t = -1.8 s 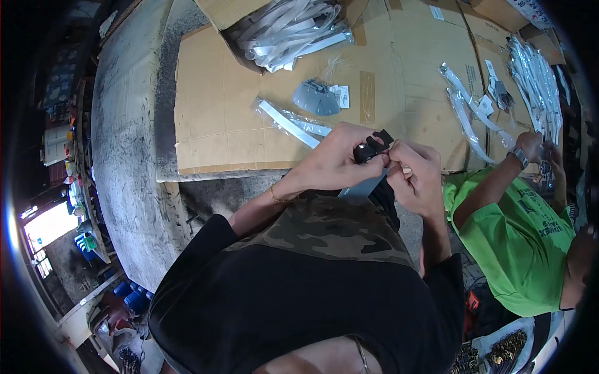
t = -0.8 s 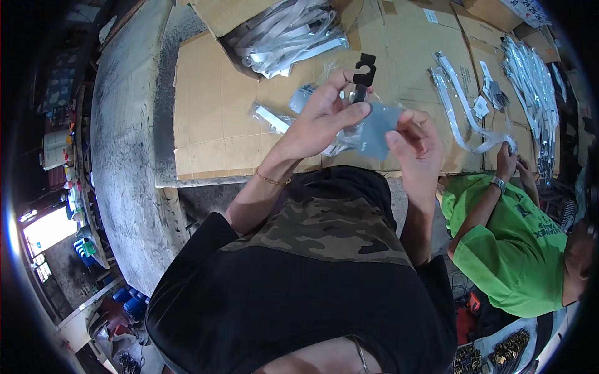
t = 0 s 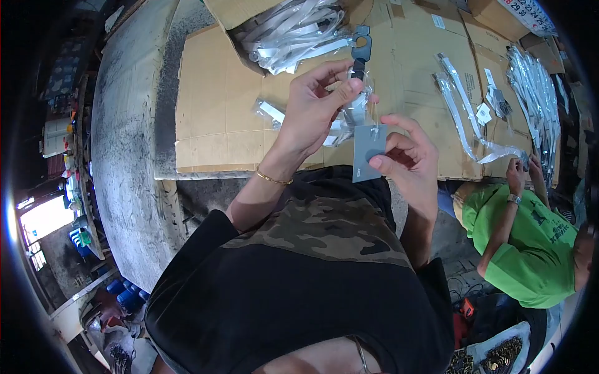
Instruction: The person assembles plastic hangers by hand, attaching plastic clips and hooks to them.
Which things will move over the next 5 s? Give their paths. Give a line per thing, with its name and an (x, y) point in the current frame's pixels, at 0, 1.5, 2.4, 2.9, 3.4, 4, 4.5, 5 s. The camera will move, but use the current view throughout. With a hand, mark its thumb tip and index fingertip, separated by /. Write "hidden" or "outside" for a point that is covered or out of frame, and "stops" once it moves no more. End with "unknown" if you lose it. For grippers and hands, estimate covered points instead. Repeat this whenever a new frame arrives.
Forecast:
white Y-shaped strap in clear wrap with black hook: (354, 110) (369, 121) (362, 114) (354, 107) (354, 105) (358, 107) (358, 113) (362, 108)
grey rectangular hang tag: (370, 152) (398, 116) (387, 125) (399, 107) (384, 125) (388, 87) (387, 93) (398, 86)
left hand: (355, 83)/(358, 67) (376, 117)/(377, 88) (363, 119)/(371, 105) (356, 113)/(365, 98) (355, 111)/(363, 97) (366, 113)/(370, 100) (369, 104)/(365, 104) (371, 123)/(367, 90)
right hand: (371, 162)/(381, 118) (407, 75)/(404, 63) (395, 128)/(393, 96) (426, 101)/(392, 86) (397, 117)/(394, 103) (408, 86)/(416, 74) (411, 86)/(412, 68) (408, 79)/(411, 70)

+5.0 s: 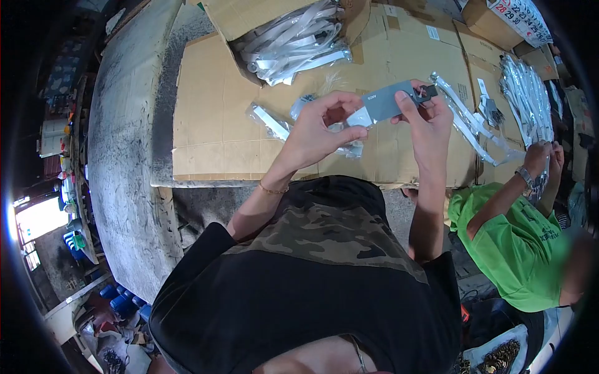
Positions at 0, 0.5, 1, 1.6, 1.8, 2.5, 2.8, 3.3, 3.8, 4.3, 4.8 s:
white Y-shaped strap in clear wrap with black hook: (356, 122) (358, 123) (361, 127) (366, 124) (369, 124) (374, 107) (412, 72) (374, 96) (387, 96) (389, 27) (438, 64)
grey rectangular hang tag: (389, 101) (393, 103) (393, 106) (402, 99) (398, 96) (417, 63) hidden hidden hidden hidden hidden
left hand: (363, 136)/(361, 105) (359, 108)/(361, 101) (361, 107)/(361, 105) (368, 106)/(370, 97) (372, 106)/(373, 94) (389, 78)/(384, 71) outside unknown
right hand: (399, 94)/(402, 86) (406, 100)/(409, 79) (401, 101)/(399, 74) (410, 94)/(410, 57) (402, 91)/(412, 46) (419, 48)/(445, 24) unknown

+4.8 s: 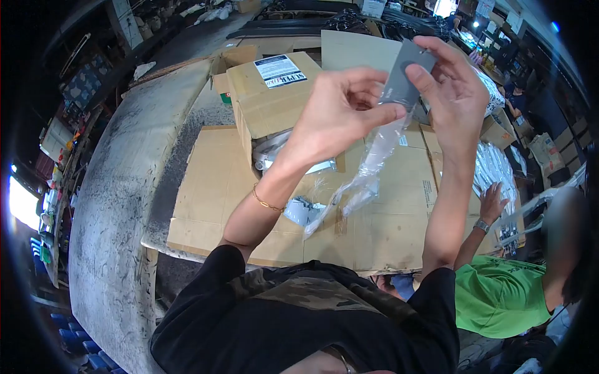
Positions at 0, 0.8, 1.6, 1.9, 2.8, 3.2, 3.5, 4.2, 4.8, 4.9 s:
white Y-shaped strap in clear wrap with black hook: (372, 161) (380, 180) (371, 175) (370, 171) (400, 118) (393, 115) (397, 106) (368, 134) (356, 127) (355, 126)
grey rectangular hang tag: (407, 77) (413, 90) (424, 96) (429, 86) outside outside outside (428, 25) (443, 94) (437, 94)
left hand: (398, 105)/(394, 102) (383, 117)/(390, 115) (389, 116)/(390, 110) (393, 94)/(395, 87) (394, 136)/(389, 123) (396, 61)/(389, 36) (415, 27)/(412, 21) (411, 38)/(409, 33) (384, 22)/(378, 9) (380, 23)/(373, 10)
right hand: (415, 68)/(423, 39) (412, 86)/(405, 49) (428, 92)/(431, 58) (426, 80)/(439, 29) outside outside unknown

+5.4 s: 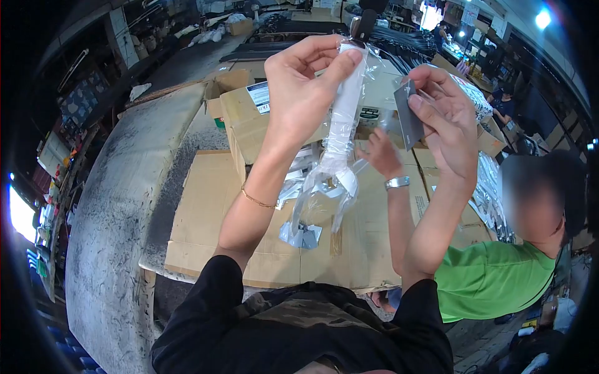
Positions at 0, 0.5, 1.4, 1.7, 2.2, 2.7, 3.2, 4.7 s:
white Y-shaped strap in clear wrap with black hook: (340, 156) (338, 164) (330, 183) (322, 187) (326, 191) (330, 186) (322, 184) (181, 197)
grey rectangular hang tag: (408, 115) (401, 121) (372, 131) (365, 131) (361, 164) (369, 144) (356, 130) (253, 132)
right hand: (413, 102)/(410, 73) (408, 109)/(409, 80) (390, 109)/(395, 98) (386, 111)/(390, 102) (378, 116)/(387, 115) (399, 121)/(407, 121) (371, 129)/(376, 104) (254, 83)/(265, 76)

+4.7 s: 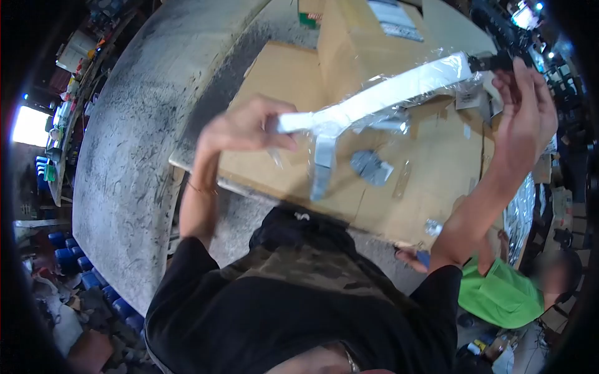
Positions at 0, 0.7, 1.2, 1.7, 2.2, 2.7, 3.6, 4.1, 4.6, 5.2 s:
white Y-shaped strap in clear wrap with black hook: (337, 117) (259, 142) (262, 152) (264, 156) (266, 155) (264, 158) (256, 159) (261, 159) (264, 158) (267, 158)
grey rectangular hang tag: (473, 95) (307, 177) (324, 179) (326, 186) (331, 181) (322, 173) (319, 178) (319, 176) (322, 170) (324, 172)
left hand: (292, 149)/(296, 131) (268, 149)/(272, 125) (246, 166)/(249, 144) (287, 183)/(299, 167) (303, 183)/(304, 166) (310, 178)/(307, 176) (189, 158)/(166, 158) (305, 182)/(297, 176) (306, 179)/(303, 177) (312, 182)/(307, 173)
right hand: (517, 67)/(518, 63) (325, 168)/(326, 173) (322, 176)/(331, 176) (325, 192)/(335, 184) (325, 178)/(328, 175) (326, 168)/(327, 165) (316, 179)/(319, 172) (316, 177)/(323, 167) (321, 172)/(327, 164) (327, 175)/(331, 167)

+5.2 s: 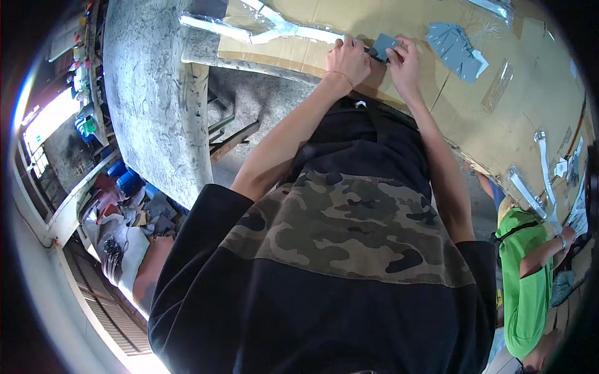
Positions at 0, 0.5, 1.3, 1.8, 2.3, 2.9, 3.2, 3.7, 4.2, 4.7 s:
white Y-shaped strap in clear wrap with black hook: (292, 29) (294, 31) (307, 24) (301, 17) (310, 22) (301, 22) stops
grey rectangular hang tag: (384, 47) (377, 53) (382, 58) (370, 59) (392, 71) (387, 72) (384, 76) (371, 45) (368, 52) (365, 46)
left hand: (366, 58)/(357, 46) (350, 55)/(354, 38) (322, 37)/(322, 16) (347, 47)/(353, 21) (336, 38)/(342, 26) (332, 38)/(347, 30) (340, 41)/(345, 28) (345, 44)/(342, 38) stops
right hand: (388, 50)/(395, 40) (381, 60)/(384, 51) (413, 61)/(413, 60) (401, 53)/(401, 49) (410, 59)/(408, 57) (396, 72)/(383, 60) (386, 67)/(378, 56) (380, 47)/(385, 45) (376, 53)/(378, 47) (375, 47)/(378, 42)

